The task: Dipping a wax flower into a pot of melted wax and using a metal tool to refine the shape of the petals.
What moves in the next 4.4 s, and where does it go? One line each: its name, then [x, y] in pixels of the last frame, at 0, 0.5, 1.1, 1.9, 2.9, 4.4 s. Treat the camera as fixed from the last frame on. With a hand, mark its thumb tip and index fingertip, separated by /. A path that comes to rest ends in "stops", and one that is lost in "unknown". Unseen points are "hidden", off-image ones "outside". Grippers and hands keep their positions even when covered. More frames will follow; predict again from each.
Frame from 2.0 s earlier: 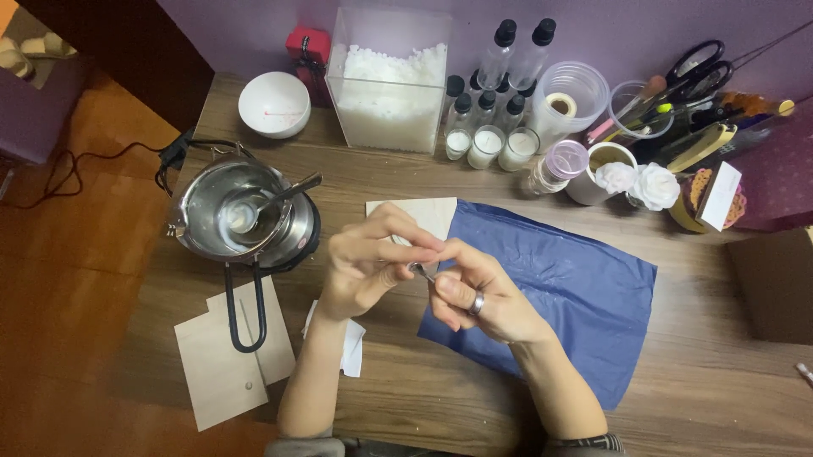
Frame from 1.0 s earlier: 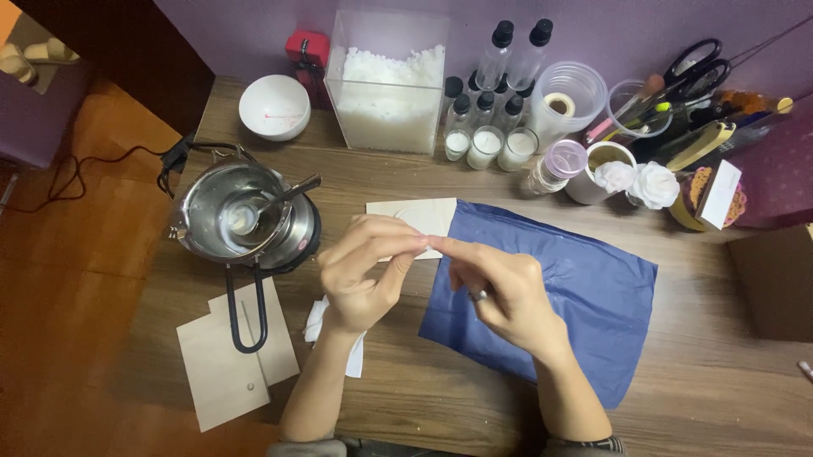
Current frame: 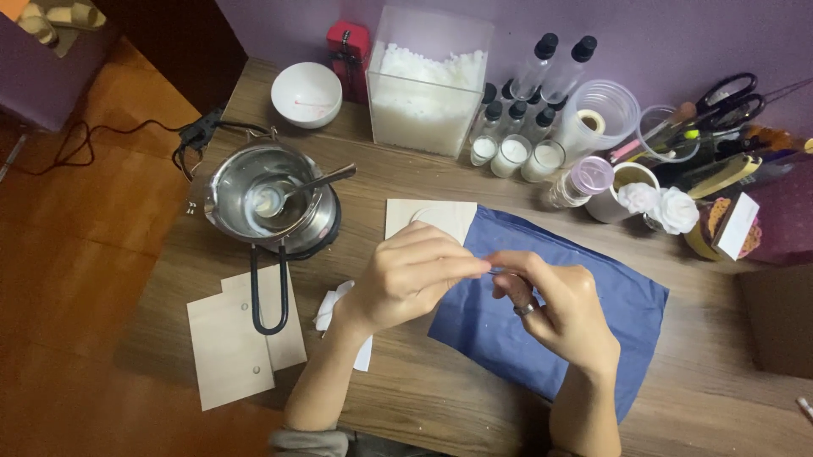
thin metal sculpting tool: [503, 270] [543, 283] [547, 291] [552, 289] [531, 268] [476, 281]
small white wax petal: [480, 267] [483, 272] [491, 282] [487, 280] [477, 250] [463, 272]
left hand: [475, 264]/[490, 271] [489, 281]/[501, 270] [492, 285]/[502, 284] [493, 278]/[502, 279] [473, 250]/[485, 249] [466, 274]/[462, 278]
right hand: [500, 274]/[488, 264] [516, 273]/[502, 274] [525, 275]/[498, 283] [525, 276]/[502, 283] [506, 263]/[485, 244] [485, 282]/[457, 261]

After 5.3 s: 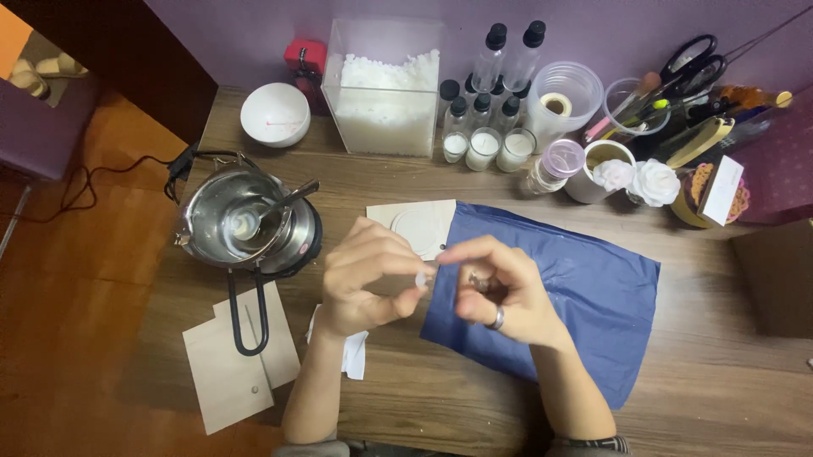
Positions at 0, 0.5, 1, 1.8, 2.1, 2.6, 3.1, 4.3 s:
thin metal sculpting tool: [480, 282] [494, 289] [506, 277] [512, 271] [517, 275] [521, 278] [519, 275] [428, 208]
small white wax petal: [422, 279] [444, 295] [449, 278] [455, 285] [454, 292] [456, 294] [462, 277] hidden
left hand: [431, 292]/[431, 278] [449, 300]/[444, 293] [451, 279]/[453, 280] [453, 281]/[458, 277] [453, 289]/[456, 283] [455, 293]/[459, 294] [459, 280]/[464, 277] [415, 173]/[417, 163]
right hand: [454, 306]/[442, 257] [437, 305]/[438, 281] [451, 282]/[452, 275] [465, 273]/[459, 278] [465, 280]/[459, 282] [466, 281]/[466, 287] [468, 272]/[471, 278] [429, 229]/[447, 220]

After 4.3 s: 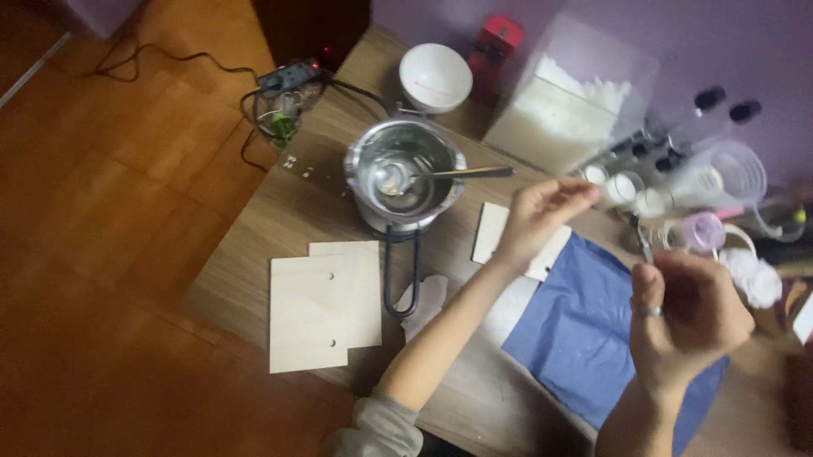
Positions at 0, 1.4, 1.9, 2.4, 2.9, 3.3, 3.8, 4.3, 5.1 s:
thin metal sculpting tool: [644, 244] [547, 252] [577, 237] [600, 189] [459, 176] [433, 155] [433, 158] [436, 161] [449, 155]
left hand: [594, 197]/[596, 188] [633, 234]/[646, 233] [634, 241]/[640, 243] [693, 335]/[682, 340] [717, 418]/[704, 411] [694, 401]/[665, 396] [702, 405]/[646, 405] [707, 411]/[649, 412] [681, 397]/[655, 418]
right hand: [648, 266]/[653, 262] [543, 253]/[547, 252] [566, 232]/[563, 234] [601, 198]/[595, 182] [488, 171]/[475, 169] [465, 156]/[451, 160] [463, 156]/[450, 159] [453, 162]/[452, 162] [473, 155]/[475, 154]

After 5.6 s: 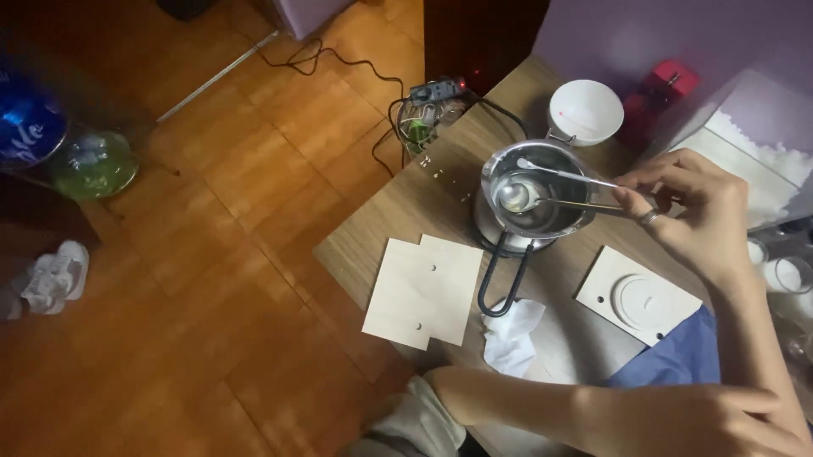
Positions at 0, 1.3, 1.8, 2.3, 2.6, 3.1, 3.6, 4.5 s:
thin metal sculpting tool: [597, 182] [648, 219] [724, 328] [721, 359] [701, 350] [690, 341] [698, 342] [754, 360]
left hand: outside [763, 450]/outside outside outside outside outside outside [621, 283]/[630, 277]
right hand: [617, 189]/[620, 187] [676, 232]/[680, 225] [746, 345]/[751, 346] [738, 375]/[737, 375] [716, 367]/[714, 366] [706, 359]/[706, 358] [718, 365]/[720, 360] [786, 380]/[792, 381]

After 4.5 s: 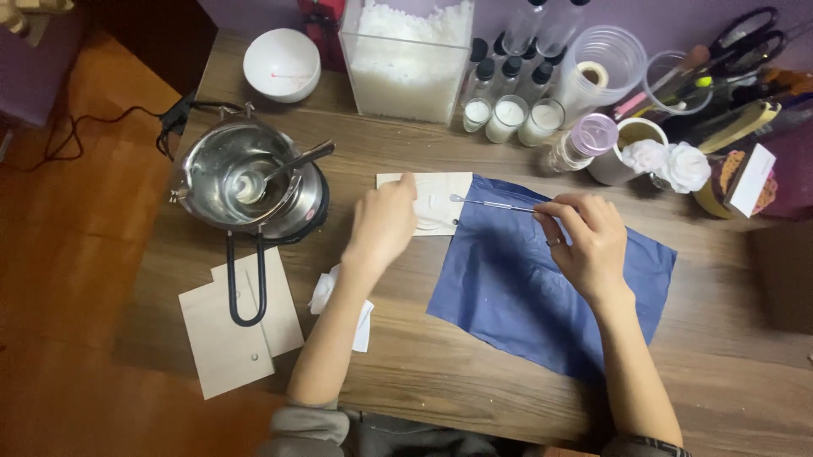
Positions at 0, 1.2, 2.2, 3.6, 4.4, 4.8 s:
thin metal sculpting tool: [512, 207] [543, 218] [564, 196] [517, 207] [487, 226] [496, 237]
left hand: [405, 204]/[413, 192] [452, 180]/[469, 181] [440, 209]/[430, 192] [220, 308]/[221, 304] [195, 322]/[206, 313] [230, 272]/[287, 259]
right hand: [537, 208]/[539, 207] [584, 209]/[580, 219] [590, 194]/[596, 196] [544, 204]/[549, 208] [513, 225]/[513, 229] [517, 233]/[519, 238]

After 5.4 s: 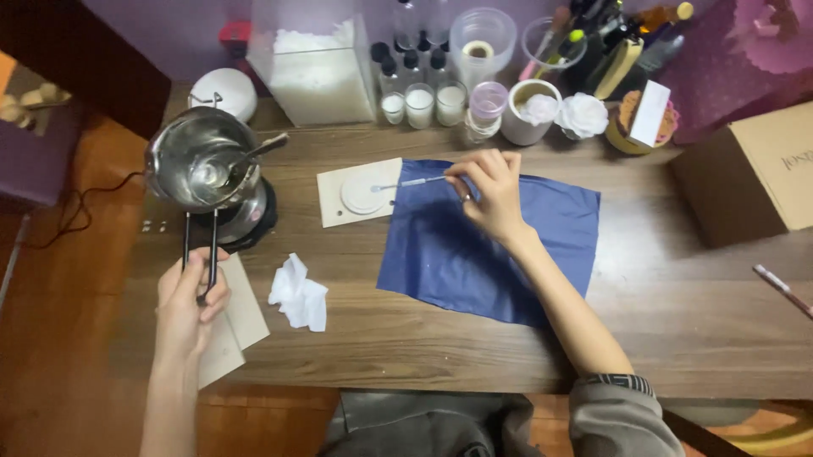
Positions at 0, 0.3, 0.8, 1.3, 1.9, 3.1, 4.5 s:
thin metal sculpting tool: [427, 180] [458, 161] [459, 160] [451, 160] [446, 165] [434, 178] [487, 193]
steel melting pot with black handle: [203, 160] [298, 162] [353, 177] [361, 179] [360, 179] [347, 165] [347, 165]
left hand: [194, 251]/[225, 253] [273, 243]/[298, 251] [328, 240]/[349, 252] [311, 229]/[333, 246] [275, 222]/[315, 230] [328, 200]/[339, 193] [353, 225]/[369, 220]
right hand: [447, 174]/[450, 176] [475, 156]/[479, 159] [480, 151]/[482, 153] [477, 151]/[481, 153] [466, 157]/[470, 159] [459, 169]/[460, 174] [503, 195]/[504, 195]

